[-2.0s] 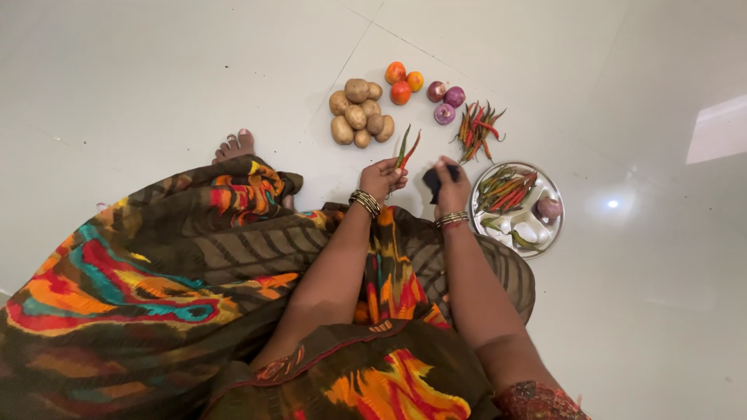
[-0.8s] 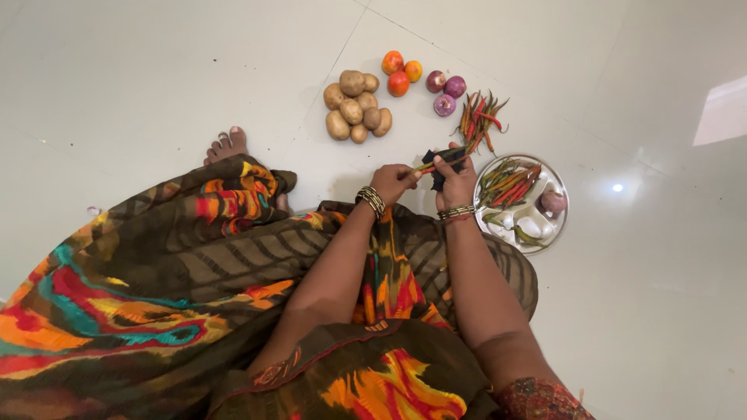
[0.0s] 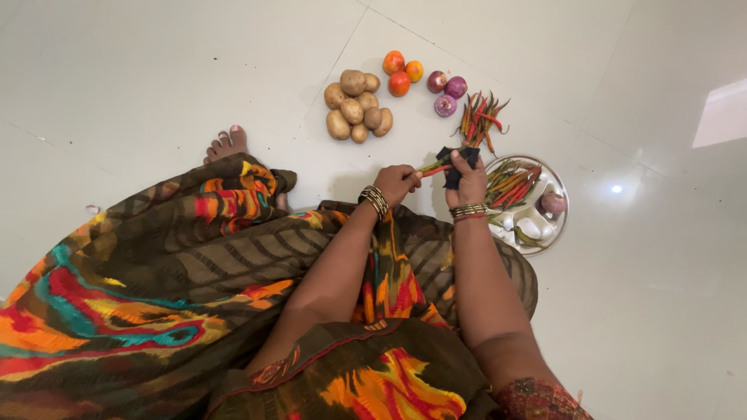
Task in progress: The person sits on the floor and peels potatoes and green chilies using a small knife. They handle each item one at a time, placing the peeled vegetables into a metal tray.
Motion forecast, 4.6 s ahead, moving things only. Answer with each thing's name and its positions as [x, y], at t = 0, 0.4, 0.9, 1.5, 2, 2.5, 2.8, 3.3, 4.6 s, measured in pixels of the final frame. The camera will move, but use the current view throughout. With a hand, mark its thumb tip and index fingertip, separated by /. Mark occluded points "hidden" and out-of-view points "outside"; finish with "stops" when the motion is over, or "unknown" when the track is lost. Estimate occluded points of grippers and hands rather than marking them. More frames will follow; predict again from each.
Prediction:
small black cloth: [458, 163] [446, 165] [457, 165] [448, 159] [435, 157] [438, 158] [428, 166] [441, 160] [448, 169]
pair of green and red chilies: [439, 167] [444, 164] [461, 162] [450, 156] [440, 152] [431, 156] [432, 151] [440, 155] [445, 161]
left hand: [421, 173]/[418, 185] [423, 175]/[410, 171] [434, 225]/[416, 222] [426, 221]/[405, 219] [413, 167]/[413, 175] [416, 172]/[412, 179] [416, 172]/[411, 178] [363, 144]/[359, 144] [287, 103]/[279, 99]
right hand: [453, 154]/[463, 144] [437, 160]/[448, 147] [451, 156]/[462, 148] [438, 153]/[450, 142] [422, 155]/[432, 142] [427, 154]/[435, 143] [420, 160]/[426, 147] [433, 155]/[441, 143] [438, 158]/[447, 149]

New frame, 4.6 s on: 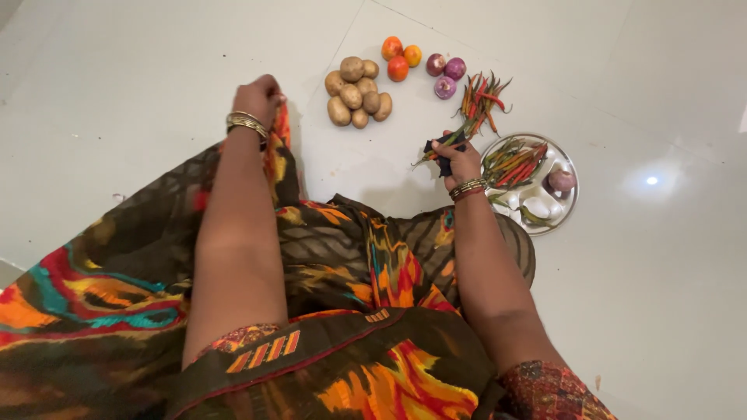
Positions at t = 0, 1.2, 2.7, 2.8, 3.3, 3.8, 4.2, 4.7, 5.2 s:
small black cloth: [447, 154] [434, 154] [446, 145] [429, 153] [441, 145] [458, 141] [434, 148] [433, 148] [446, 142]
left hand: [280, 97]/[273, 94] [337, 118]/[330, 116] [420, 156]/[417, 169] stops
right hand: [435, 144]/[445, 134] [424, 146]/[431, 137] [436, 138]/[443, 134] [423, 145]/[429, 135] [431, 140]/[438, 132] [447, 131]/[456, 126] [424, 145]/[431, 133] [422, 146]/[429, 135] [434, 137]/[442, 130]

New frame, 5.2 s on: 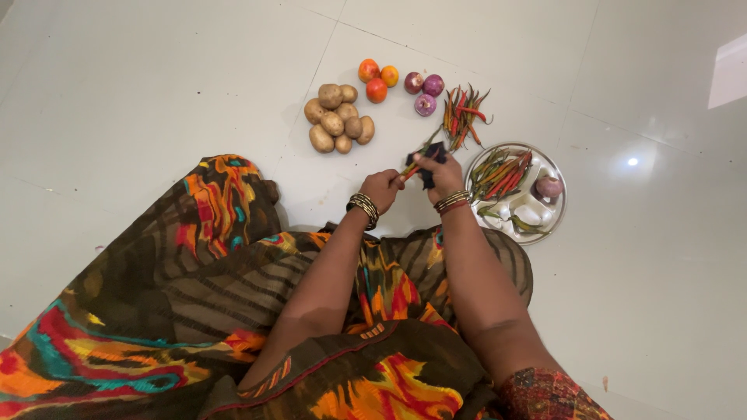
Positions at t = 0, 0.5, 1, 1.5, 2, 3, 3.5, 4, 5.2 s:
small black cloth: [430, 160] [444, 157] [437, 157] [420, 165] [416, 168] [436, 158] [438, 157] [423, 164] [421, 164]
right hand: [417, 156]/[426, 148] [430, 149]/[441, 147] [424, 153]/[435, 144] [408, 165]/[416, 150] [404, 172]/[410, 157] [422, 154]/[430, 148] [424, 153]/[434, 148] [411, 164]/[420, 150] [409, 165]/[418, 151]

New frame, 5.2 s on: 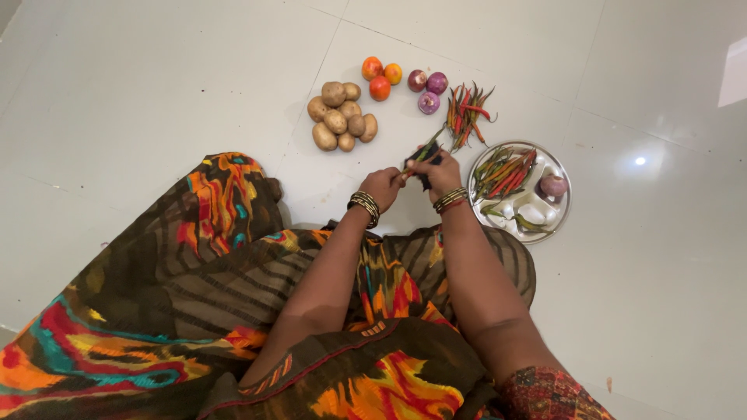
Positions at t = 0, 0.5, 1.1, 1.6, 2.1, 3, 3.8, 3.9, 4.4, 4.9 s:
small black cloth: [424, 162] [417, 164] [417, 164] [418, 164] [435, 164] [497, 119] [511, 171] [508, 169] stops
pair of green and red chilies: [425, 153] [424, 152] [424, 151] [424, 150] [439, 155] [470, 121] hidden hidden hidden hidden
left hand: [404, 176]/[400, 183] [404, 176]/[401, 183] [403, 176]/[400, 184] [404, 176]/[401, 183] [400, 177]/[392, 186] [402, 191]/[392, 197] [410, 195]/[400, 198] [409, 195]/[398, 197] [409, 193]/[399, 196] [413, 184]/[404, 186]
right hand: [412, 163]/[420, 149] [407, 167]/[414, 153] [405, 169]/[410, 156] [407, 166]/[413, 154] [420, 163]/[428, 154] [478, 121]/[489, 122] [497, 172]/[505, 171] [496, 172]/[508, 170] [500, 171]/[519, 170] [496, 158]/[510, 155]

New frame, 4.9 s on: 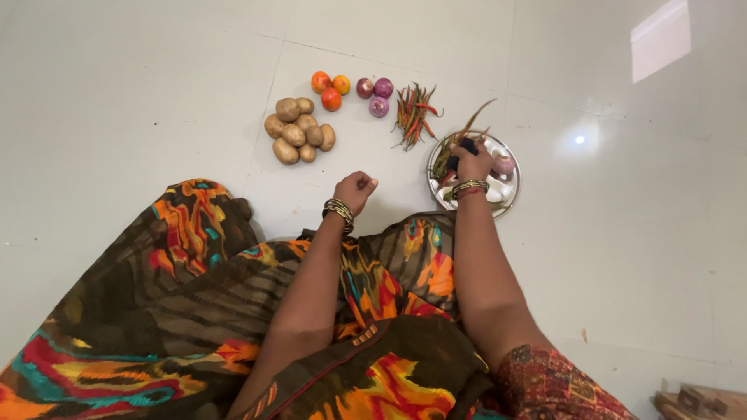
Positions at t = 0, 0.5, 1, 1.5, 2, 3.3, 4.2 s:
small black cloth: [463, 149] [392, 169] [390, 171] [383, 175] [380, 173] [384, 166] [386, 161]
pair of thin orange chilies: [472, 124] [384, 144] [376, 148] [347, 138] [343, 134] [385, 154] [386, 158]
single dark green chili: hidden hidden hidden [362, 198] [370, 179] hidden hidden
left hand: [377, 181]/[369, 185] [374, 175]/[375, 175] [370, 176]/[368, 182] [348, 165]/[348, 173] [344, 161]/[346, 170] [374, 184]/[371, 193] [375, 185]/[368, 192]
right hand: [453, 145]/[466, 140] [379, 167]/[383, 160] [375, 163]/[376, 159] [368, 181]/[376, 167] [374, 183]/[376, 172] [373, 170]/[376, 155] [372, 165]/[378, 148]

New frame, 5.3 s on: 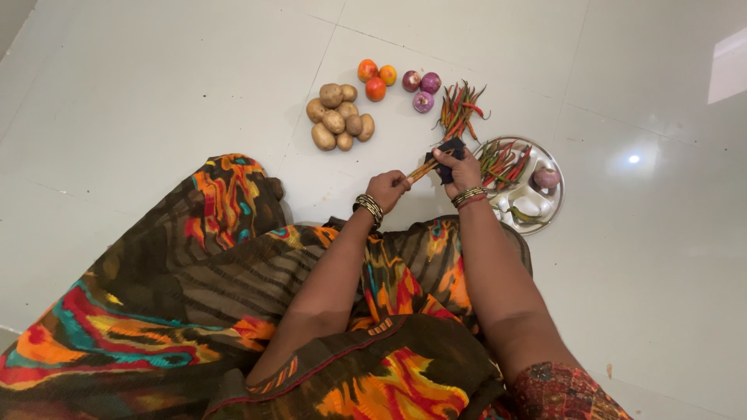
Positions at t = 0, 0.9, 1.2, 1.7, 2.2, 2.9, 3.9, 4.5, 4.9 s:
small black cloth: [449, 156] [433, 161] [447, 158] [426, 165] [440, 159] [437, 160] [586, 210] [527, 286] [526, 281]
pair of thin orange chilies: [430, 165] [432, 162] [430, 167] [430, 160] [429, 166] [431, 164] [418, 142] [401, 133] [362, 126]
left hand: [411, 179]/[406, 188] [412, 179]/[405, 188] [413, 179]/[406, 188] [412, 180]/[405, 188] [412, 180]/[406, 187] [413, 180]/[406, 188] [404, 161]/[399, 171] [392, 148]/[390, 158] [362, 145]/[362, 154]
right hand: [436, 151]/[445, 145] [419, 164]/[426, 150] [434, 154]/[442, 143] [413, 169]/[419, 152] [426, 161]/[434, 147] [423, 163]/[429, 147] [575, 202]/[589, 202] [524, 292]/[542, 278] [516, 281]/[544, 275]

